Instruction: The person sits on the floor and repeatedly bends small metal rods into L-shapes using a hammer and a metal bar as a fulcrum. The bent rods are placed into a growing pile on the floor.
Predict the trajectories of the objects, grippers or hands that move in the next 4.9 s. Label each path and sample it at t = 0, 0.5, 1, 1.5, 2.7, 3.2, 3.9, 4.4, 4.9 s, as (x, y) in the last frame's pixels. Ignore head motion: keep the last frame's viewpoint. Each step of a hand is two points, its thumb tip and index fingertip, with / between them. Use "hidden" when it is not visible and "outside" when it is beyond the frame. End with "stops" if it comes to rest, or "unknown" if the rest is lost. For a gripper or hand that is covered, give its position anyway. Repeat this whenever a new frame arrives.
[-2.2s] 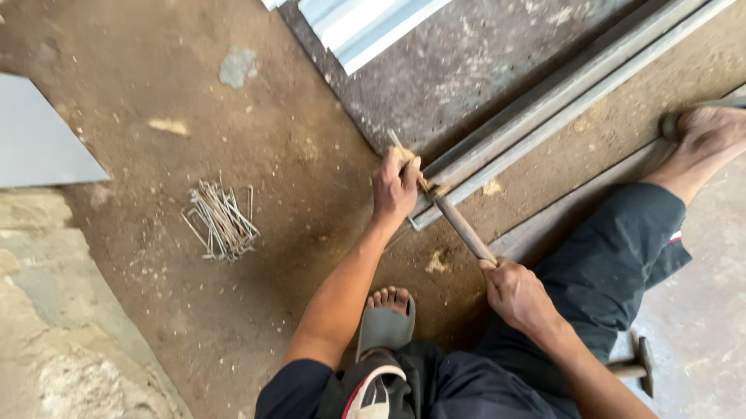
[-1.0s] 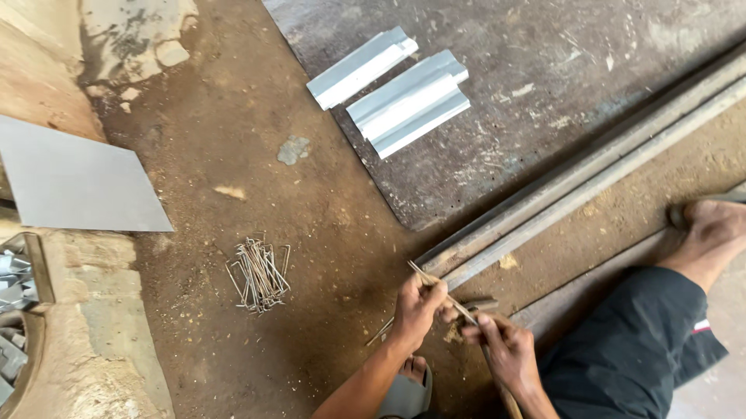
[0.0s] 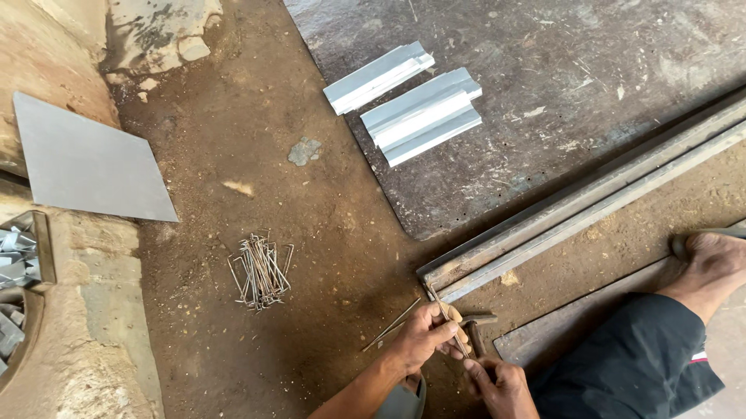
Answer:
wooden-handled hammer: (479, 349) (479, 349) (483, 358) (497, 316) (490, 295) (517, 322) (487, 302) (525, 330) (495, 373)
thin metal rod: (449, 322) (452, 330) (433, 261) (442, 254) (444, 251) (445, 255) (444, 252) (416, 249) (377, 254)
left hand: (457, 323)/(460, 320) (453, 318)/(453, 319) (439, 255)/(437, 259) (448, 247)/(446, 251) (452, 250)/(445, 251) (453, 251)/(445, 253) (454, 252)/(446, 253) (424, 243)/(421, 249) (379, 245)/(378, 247)
right hand: (469, 365)/(472, 382) (466, 383)/(461, 374) (482, 375)/(488, 392) (511, 371)/(517, 393) (502, 360)/(511, 374) (524, 354)/(523, 361) (507, 356)/(517, 368) (519, 372)/(521, 410) (478, 403)/outside

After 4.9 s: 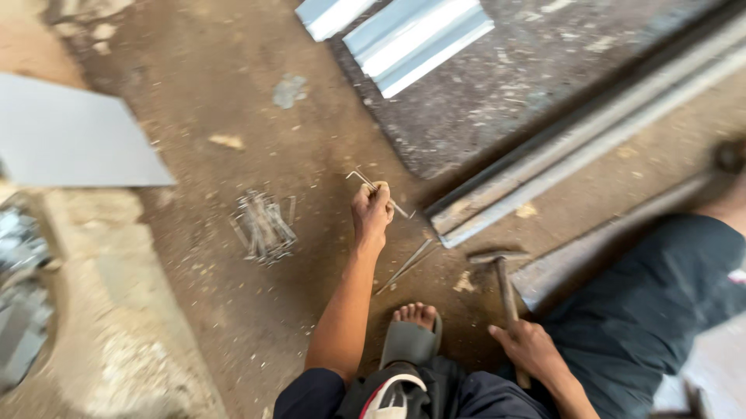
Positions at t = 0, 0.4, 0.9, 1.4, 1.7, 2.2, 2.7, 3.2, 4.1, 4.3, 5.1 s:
wooden-handled hammer: (509, 305) (502, 301) (505, 305) (503, 301) (503, 296) (501, 281) (501, 281) (502, 286) (502, 250) (504, 253) (512, 248)
thin metal rod: (380, 194) (255, 211) hidden hidden hidden hidden hidden hidden hidden hidden hidden
thin metal rod: (404, 269) (404, 269) (413, 253) (413, 257) (404, 263) (461, 246) (447, 266) (436, 239) (438, 174) (437, 175) (448, 180)
left hand: (382, 184)/(381, 187) (266, 209)/(241, 201) (411, 270)/(407, 262) (395, 269)/(394, 265) (397, 267)/(395, 262) (463, 248)/(464, 238) (447, 241)/(449, 245) (441, 220)/(440, 226) (455, 174)/(450, 176) stops
right hand: (494, 329)/(514, 343) (486, 326)/(512, 341) (488, 322)/(516, 339) (485, 318)/(510, 332) (483, 313)/(508, 327) (474, 286)/(475, 289) (472, 311)/(465, 291) (496, 299)/(503, 297) (516, 291)/(531, 309) (517, 288)/(534, 311) (529, 291)/(538, 313)

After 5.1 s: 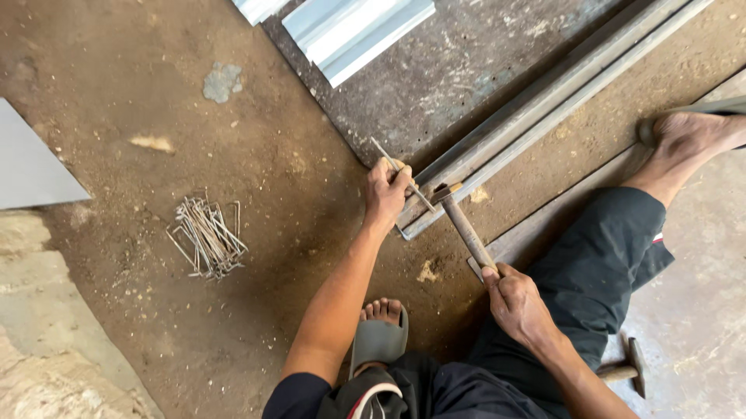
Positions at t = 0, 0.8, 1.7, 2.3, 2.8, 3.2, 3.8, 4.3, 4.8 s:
wooden-handled hammer: (469, 235) (471, 229) (462, 229) (462, 232) (472, 286) stops
thin metal rod: (403, 175) (402, 172) (404, 170) (402, 169) (362, 170) (362, 172) (404, 238) (452, 256) (417, 241)
left hand: (409, 167)/(405, 170) (410, 167)/(404, 171) (415, 169)/(406, 175) (414, 168)/(405, 173) (363, 159)/(364, 168) (364, 160)/(363, 170) (411, 231)/(407, 235) (440, 264)/(434, 272) (419, 230)/(418, 230)
right hand: (487, 274)/(497, 294) (486, 274)/(494, 288) (481, 270)/(489, 276) (483, 272)/(495, 287) (468, 306)/(484, 323) (458, 279)/(467, 283) (451, 260)/(444, 260) (466, 266)/(457, 278) (449, 289)/(440, 275)

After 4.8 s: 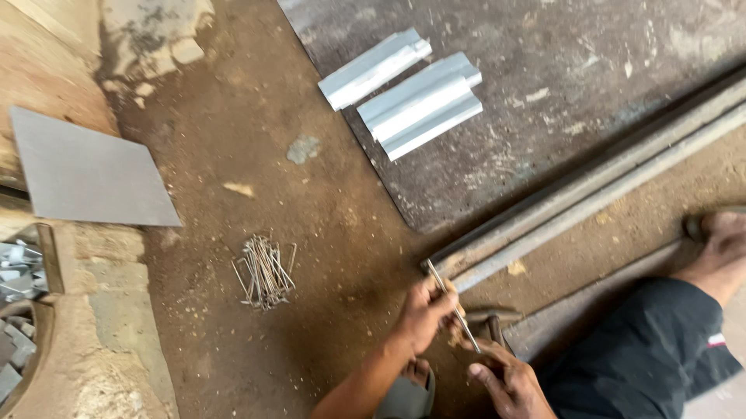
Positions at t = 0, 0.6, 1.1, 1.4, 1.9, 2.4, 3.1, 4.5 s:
wooden-handled hammer: (498, 342) (504, 362) (508, 305) (495, 297) (524, 327) (497, 292) (499, 302) (499, 365)
thin metal rod: (453, 306) (438, 249) (447, 247) (447, 248) (448, 247) (449, 244) (448, 243) hidden
left hand: (457, 295)/(455, 295) (441, 242)/(439, 245) (452, 241)/(450, 244) (452, 242)/(447, 246) (454, 240)/(448, 242) (457, 241)/(450, 242) (458, 240)/(449, 241) (296, 270)/(282, 267)
right hand: (482, 363)/(475, 347) (498, 370)/(515, 395) (529, 355)/(529, 376) (517, 350)/(523, 364) (526, 351)/(526, 356) (512, 346)/(522, 359) (514, 349)/(526, 368) (488, 394)/(506, 415)

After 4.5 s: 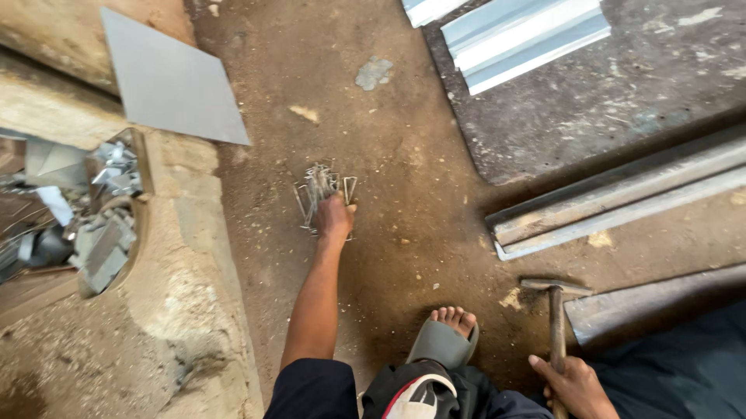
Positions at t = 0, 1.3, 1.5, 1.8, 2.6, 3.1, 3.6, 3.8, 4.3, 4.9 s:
wooden-handled hammer: (557, 335) (588, 319) (601, 295) (682, 395) (584, 298) (569, 287) (566, 336) (566, 336) (564, 342) (560, 336)
thin metal rod: hidden (529, 218) (527, 218) (525, 218) (522, 211) (527, 212) (443, 241) (450, 235) stops
pile of bent metal rods: (324, 196) (324, 196) (324, 196) (324, 196) (324, 196) (324, 196) (324, 196) (324, 196) (338, 196) (381, 254)
left hand: (354, 203)/(341, 197) (522, 213)/(520, 216) (525, 211)/(524, 212) (526, 213)/(524, 215) (521, 201)/(515, 205) (526, 206)/(518, 205) (438, 226)/(423, 224) (365, 191)/(350, 191) (353, 196)/(317, 178) (384, 266)/(371, 242)
right hand: (534, 357)/(549, 380) (586, 339)/(583, 354) (596, 330)/(591, 342) (605, 377)/(598, 360) (590, 321)/(586, 321) (581, 325)/(585, 340) (564, 344)/(563, 380) (552, 349)/(560, 384) (544, 353)/(556, 385) (540, 348)/(552, 381)

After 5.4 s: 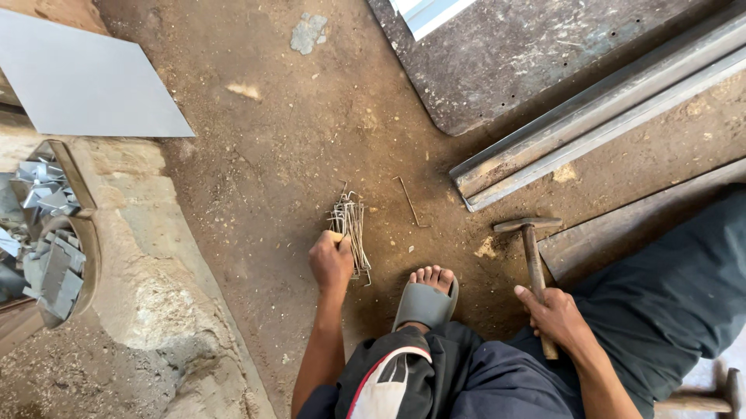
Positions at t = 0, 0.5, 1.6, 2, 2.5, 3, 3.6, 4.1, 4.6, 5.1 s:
wooden-handled hammer: (535, 272) (543, 272) (544, 234) (547, 225) (538, 219) (550, 219) (550, 257) (549, 252) (548, 248) (550, 263)
thin metal rod: (340, 236) (424, 176) (491, 160) (483, 159) (484, 161) (475, 164) (423, 198) stops
left hand: (349, 235)/(340, 240) (423, 172)/(425, 168) (496, 147)/(496, 148) (481, 138)/(478, 141) (486, 145)/(482, 149) (460, 151)/(459, 152) (319, 161)/(295, 142) unknown
right hand: (517, 287)/(529, 313) (534, 281)/(534, 309) (543, 265)/(560, 286) (555, 263)/(556, 281) (546, 254)/(555, 276) (557, 263)/(555, 288) (534, 275)/(547, 298) unknown

